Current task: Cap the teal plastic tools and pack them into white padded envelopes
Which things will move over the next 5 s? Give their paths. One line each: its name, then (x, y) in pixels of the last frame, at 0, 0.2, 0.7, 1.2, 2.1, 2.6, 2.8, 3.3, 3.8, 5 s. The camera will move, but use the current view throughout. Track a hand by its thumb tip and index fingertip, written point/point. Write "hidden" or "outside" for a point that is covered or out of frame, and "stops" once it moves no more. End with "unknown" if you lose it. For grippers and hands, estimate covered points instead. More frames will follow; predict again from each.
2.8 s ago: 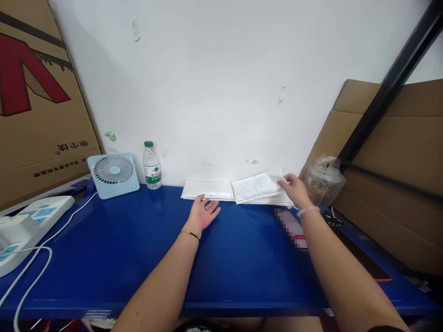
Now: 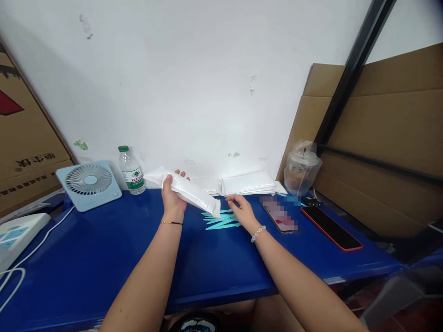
white padded envelope: (186, 192) (184, 195) (191, 192) (156, 184) (141, 225) stops
bunch of teal plastic tools: (221, 219) (221, 219) (221, 219) (223, 218) (229, 232) (223, 232) stops
left hand: (170, 175)/(172, 173) (167, 180)/(171, 178) (180, 180)/(187, 177) (171, 175)/(160, 152) (217, 243)/(217, 228) (218, 227)/(215, 227) (216, 220)/(214, 222) (218, 224)/(215, 223) (219, 222)/(216, 223) (224, 229)/(221, 229)
right hand: (230, 201)/(226, 200) (222, 205)/(219, 203) (216, 214)/(216, 212) (234, 216)/(235, 216) (230, 218)/(223, 212) (230, 220)/(230, 221) (230, 215)/(231, 218) (230, 215)/(229, 213) (229, 221)/(231, 219) (235, 227)/(238, 225)

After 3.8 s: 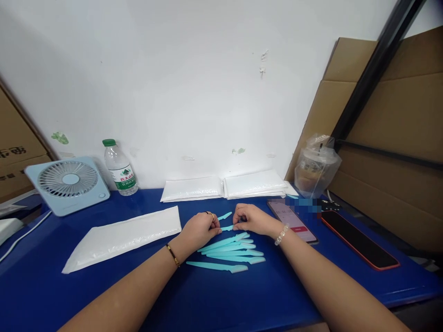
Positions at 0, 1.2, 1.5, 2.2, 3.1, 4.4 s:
left hand: (221, 230)/(218, 231) (228, 240)/(225, 240) (221, 231)/(218, 231) (223, 231)/(223, 232) (226, 238)/(224, 239) (227, 233)/(226, 223)
right hand: (233, 229)/(236, 227) (242, 238)/(245, 234) (247, 223)/(249, 221) (242, 228)/(245, 228) (242, 233)/(242, 234) (243, 242)/(244, 241)

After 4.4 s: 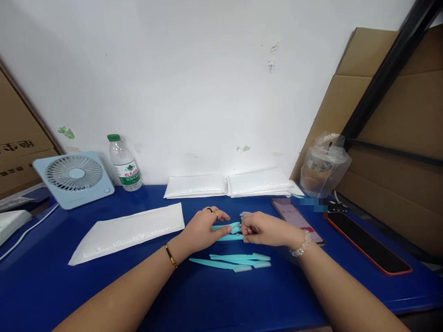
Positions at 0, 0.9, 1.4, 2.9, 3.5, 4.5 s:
teal plastic tool: hidden hidden hidden (235, 236) (225, 216) (220, 211)
left hand: (231, 231)/(230, 221) (229, 232)/(230, 222) (224, 224)/(224, 226) (233, 240)/(229, 243) (223, 216)/(222, 219) (218, 212)/(219, 212)
right hand: (246, 241)/(248, 240) (257, 249)/(254, 247) (253, 220)/(252, 220) (249, 239)/(237, 225) (253, 199)/(247, 197) (247, 206)/(245, 204)

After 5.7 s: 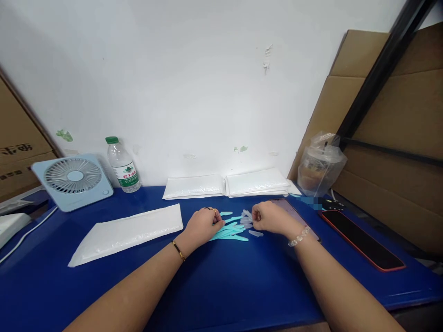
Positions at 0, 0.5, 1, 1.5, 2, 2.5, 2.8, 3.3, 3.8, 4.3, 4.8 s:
teal plastic tool: (228, 220) (221, 213) (222, 213) (217, 215) (223, 214) hidden hidden hidden hidden hidden hidden
teal plastic tool: hidden hidden hidden hidden (222, 225) (222, 214) (225, 216) (223, 215) hidden hidden hidden
teal plastic tool: hidden hidden hidden hidden hidden hidden hidden (225, 225) (222, 214) (225, 215) (217, 213)
clear plastic cap: hidden hidden hidden hidden hidden hidden hidden (248, 212) (242, 207) (232, 213) hidden
left hand: (224, 222)/(221, 225) (216, 212)/(214, 217) (217, 211)/(215, 216) (214, 211)/(213, 214) (223, 222)/(220, 225) (220, 215)/(216, 217) (223, 216)/(220, 217) (224, 227)/(220, 226) (219, 214)/(217, 218) (221, 214)/(219, 217) (226, 231)/(222, 232)
right hand: (258, 223)/(256, 223) (247, 208)/(247, 210) (246, 206)/(245, 209) (253, 208)/(253, 209) (258, 212)/(257, 211) (241, 211)/(238, 211) (238, 211)/(234, 211) (253, 215)/(250, 213) (246, 205)/(242, 205) (235, 213)/(231, 211) (242, 212)/(240, 215)

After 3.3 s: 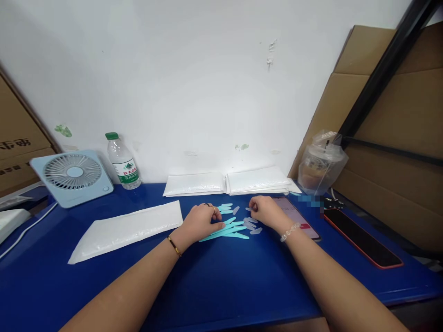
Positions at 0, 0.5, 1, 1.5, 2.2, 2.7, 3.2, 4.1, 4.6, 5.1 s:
teal plastic tool: (226, 222) (223, 211) (226, 212) (218, 210) hidden hidden hidden hidden hidden hidden
teal plastic tool: hidden hidden hidden (230, 225) (228, 217) (228, 213) (225, 213) hidden hidden hidden
clear plastic cap: (249, 209) (243, 205) (233, 210) hidden hidden hidden hidden hidden hidden hidden
clear plastic cap: (236, 210) (236, 210) (238, 210) (240, 209) (245, 210) (240, 212) (240, 214) hidden hidden hidden
clear plastic cap: hidden hidden hidden hidden hidden hidden (252, 219) (244, 211) (239, 211) hidden
left hand: (225, 224)/(220, 223) (220, 211)/(218, 215) (222, 211)/(220, 214) (227, 228)/(223, 229) (222, 218)/(219, 221) (224, 213)/(221, 215) (217, 213)/(216, 211) (221, 218)/(218, 219) (223, 217)/(219, 218) (228, 236)/(223, 226)
right hand: (254, 213)/(250, 211) (247, 203)/(244, 202) (237, 210)/(233, 208) (243, 210)/(241, 212) (250, 209)/(250, 210) (240, 212)/(241, 213) (251, 216)/(249, 216) (247, 208)/(245, 208) (242, 210)/(239, 208) (253, 224)/(253, 223)

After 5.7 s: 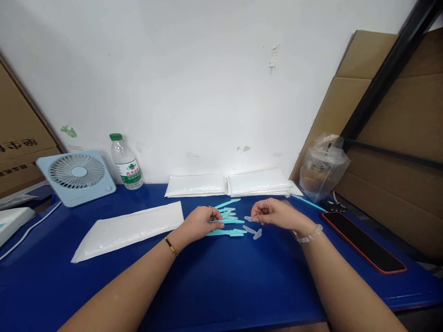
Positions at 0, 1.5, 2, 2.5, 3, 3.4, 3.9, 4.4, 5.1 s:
teal plastic tool: hidden (226, 232) (225, 224) (223, 217) (226, 215) hidden hidden hidden hidden
teal plastic tool: hidden hidden (230, 234) (230, 234) (230, 234) (230, 234) (234, 232) (232, 215) (233, 216)
clear plastic cap: (248, 230) (249, 229) (245, 216) (243, 213) (237, 213) hidden hidden hidden hidden
clear plastic cap: (258, 234) (258, 234) (258, 234) (258, 234) (258, 234) (257, 235) (255, 213) (259, 201) (250, 211)
left hand: (225, 225)/(220, 224) (226, 227)/(223, 217) (223, 224)/(220, 226) (220, 219)/(217, 219) (223, 217)/(221, 218) (223, 234)/(222, 227) (225, 229)/(222, 231) (226, 217)/(221, 221) (225, 217)/(221, 221)
right hand: (254, 220)/(254, 221) (247, 223)/(246, 220) (250, 219)/(250, 219) (246, 204)/(247, 209) (238, 208)/(239, 212) (258, 236)/(255, 229) (254, 210)/(253, 210) (259, 194)/(262, 200) (251, 203)/(256, 211)

